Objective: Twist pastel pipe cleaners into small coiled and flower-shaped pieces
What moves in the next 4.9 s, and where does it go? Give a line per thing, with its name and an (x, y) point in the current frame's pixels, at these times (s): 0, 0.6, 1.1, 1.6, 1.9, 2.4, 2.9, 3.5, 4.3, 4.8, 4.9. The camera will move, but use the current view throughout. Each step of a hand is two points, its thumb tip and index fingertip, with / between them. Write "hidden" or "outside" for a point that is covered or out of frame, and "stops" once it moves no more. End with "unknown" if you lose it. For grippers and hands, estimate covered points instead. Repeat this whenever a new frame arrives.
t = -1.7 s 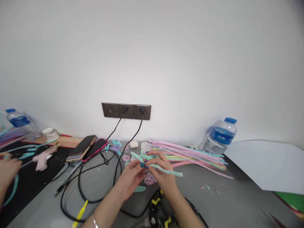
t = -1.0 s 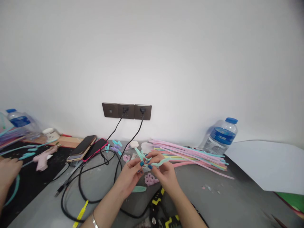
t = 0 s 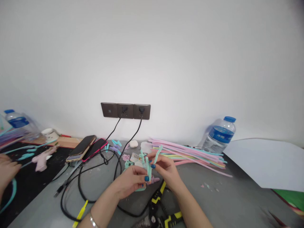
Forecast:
left hand: (150, 178)/(147, 179) (149, 173)/(153, 175) (148, 167)/(153, 174) (138, 157)/(140, 155) (144, 163)/(143, 160) (151, 185)/(150, 176) (151, 172)/(152, 173) (148, 168)/(154, 180) (143, 161)/(143, 160) (144, 161)/(147, 160) (147, 164)/(148, 163)
right hand: (152, 164)/(151, 166) (149, 163)/(151, 162) (151, 160)/(151, 159) (149, 165)/(148, 166) (154, 161)/(153, 161) (152, 164)/(152, 166) (148, 163)/(150, 162) (149, 165)/(148, 164) (147, 164)/(148, 164) (146, 163)/(147, 165) (148, 160)/(147, 158)

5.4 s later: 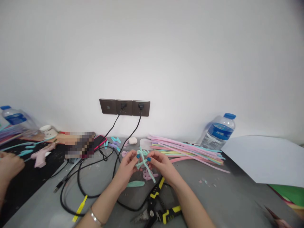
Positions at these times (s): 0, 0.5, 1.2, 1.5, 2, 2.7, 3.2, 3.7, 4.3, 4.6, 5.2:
mint green pipe cleaner: (145, 162) (140, 156) (143, 152) (143, 153) (147, 174) (147, 167) (144, 167) (140, 166) (146, 159) (145, 161) (143, 165)
left hand: (140, 155)/(141, 157) (129, 149)/(129, 150) (140, 155)/(141, 152) (141, 157)/(143, 157) (149, 168)/(147, 174) (140, 155)/(139, 166) (139, 154)/(142, 157) (136, 152)/(137, 153) (139, 159)/(139, 155) (137, 158)/(139, 158) (142, 164)/(143, 166)
right hand: (147, 157)/(148, 159) (146, 159)/(149, 162) (146, 158)/(148, 161) (144, 161)/(147, 164) (146, 159)/(144, 157) (144, 161)/(144, 162) (143, 160)/(143, 162) (141, 163)/(139, 161) (148, 156)/(146, 157) (147, 157)/(145, 158) (146, 161)/(146, 162)

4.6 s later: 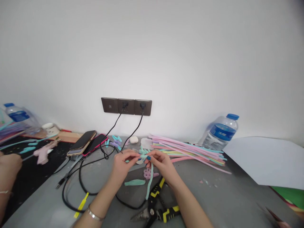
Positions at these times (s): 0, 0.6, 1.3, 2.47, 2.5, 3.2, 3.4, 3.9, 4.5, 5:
mint green pipe cleaner: (146, 160) (144, 164) (143, 171) (142, 162) (142, 162) (141, 163) (141, 163) (138, 158) stops
left hand: (138, 157)/(140, 157) (143, 162)/(144, 165) (147, 165)/(145, 167) (143, 162)/(141, 162) (143, 162)/(141, 162) (144, 161)/(143, 162) (142, 158)/(141, 159) (137, 152)/(134, 150) stops
right hand: (148, 156)/(146, 157) (147, 160)/(147, 161) (144, 164)/(142, 163) (147, 160)/(145, 162) (147, 160)/(145, 163) (150, 157)/(147, 160) (149, 159)/(144, 161) (145, 161)/(139, 161) (144, 162)/(139, 158) (145, 160)/(141, 151)

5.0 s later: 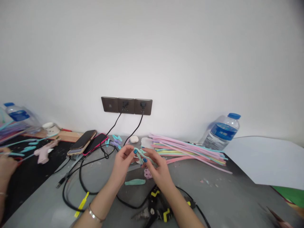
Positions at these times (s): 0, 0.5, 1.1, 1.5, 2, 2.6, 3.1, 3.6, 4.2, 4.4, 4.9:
mint green pipe cleaner: (140, 156) (140, 156) (140, 157) (141, 158) (142, 158) (140, 157) (138, 155) (136, 153) (143, 162) (144, 165) (144, 175)
left hand: (137, 151)/(135, 150) (139, 152)/(136, 152) (141, 160)/(141, 155) (141, 161)/(142, 155) (137, 157)/(138, 157) (141, 160)/(139, 155) (140, 154)/(139, 155) (136, 150)/(134, 151) (147, 164)/(143, 162) (148, 168)/(149, 166) (149, 179)/(152, 184)
right hand: (145, 159)/(141, 151) (145, 159)/(140, 155) (145, 158)/(144, 159) (146, 158)/(145, 159) (146, 159)/(144, 157) (145, 158)/(143, 160) (143, 158)/(143, 162) (142, 162)/(145, 165) (147, 161)/(150, 163) (147, 161)/(148, 165) (145, 172)/(142, 166)

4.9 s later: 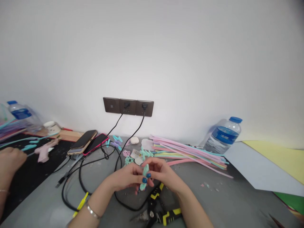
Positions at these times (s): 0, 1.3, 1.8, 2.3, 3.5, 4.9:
mint green pipe cleaner: (144, 177) (145, 161) (147, 165) (141, 166) (133, 177) (133, 177)
pink pipe cleaner: (156, 176) (156, 176) (156, 176) (156, 176) (149, 169) (148, 165)
left hand: (150, 180)/(152, 187) (142, 163)/(142, 160) (143, 165)/(145, 165) (138, 166)/(140, 167) (140, 171)/(141, 171) (147, 167)/(147, 169)
right hand: (146, 174)/(142, 167) (149, 159)/(149, 159) (149, 162)/(148, 162) (146, 166)/(144, 166) (149, 172)/(146, 170) (148, 159)/(151, 166)

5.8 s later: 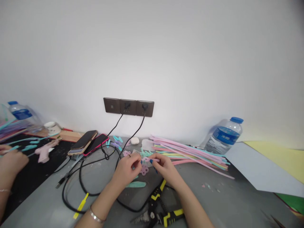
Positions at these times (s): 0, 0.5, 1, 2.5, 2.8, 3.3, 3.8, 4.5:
pink pipe cleaner: (147, 160) (148, 154) (153, 154) (144, 148) (143, 147) (131, 151) (142, 148) (150, 165)
left hand: (138, 162)/(138, 167) (136, 160)/(136, 164) (136, 161)/(137, 166) (126, 148)/(125, 152) (122, 146)/(122, 150) (111, 141)/(107, 146) (119, 145)/(116, 150) (144, 169)/(142, 175)
right hand: (150, 160)/(148, 162) (156, 152)/(157, 160) (160, 150)/(162, 154) (165, 150)/(168, 153) (164, 148)/(164, 150) (151, 159)/(152, 163) (168, 148)/(167, 152) (158, 152)/(153, 162)

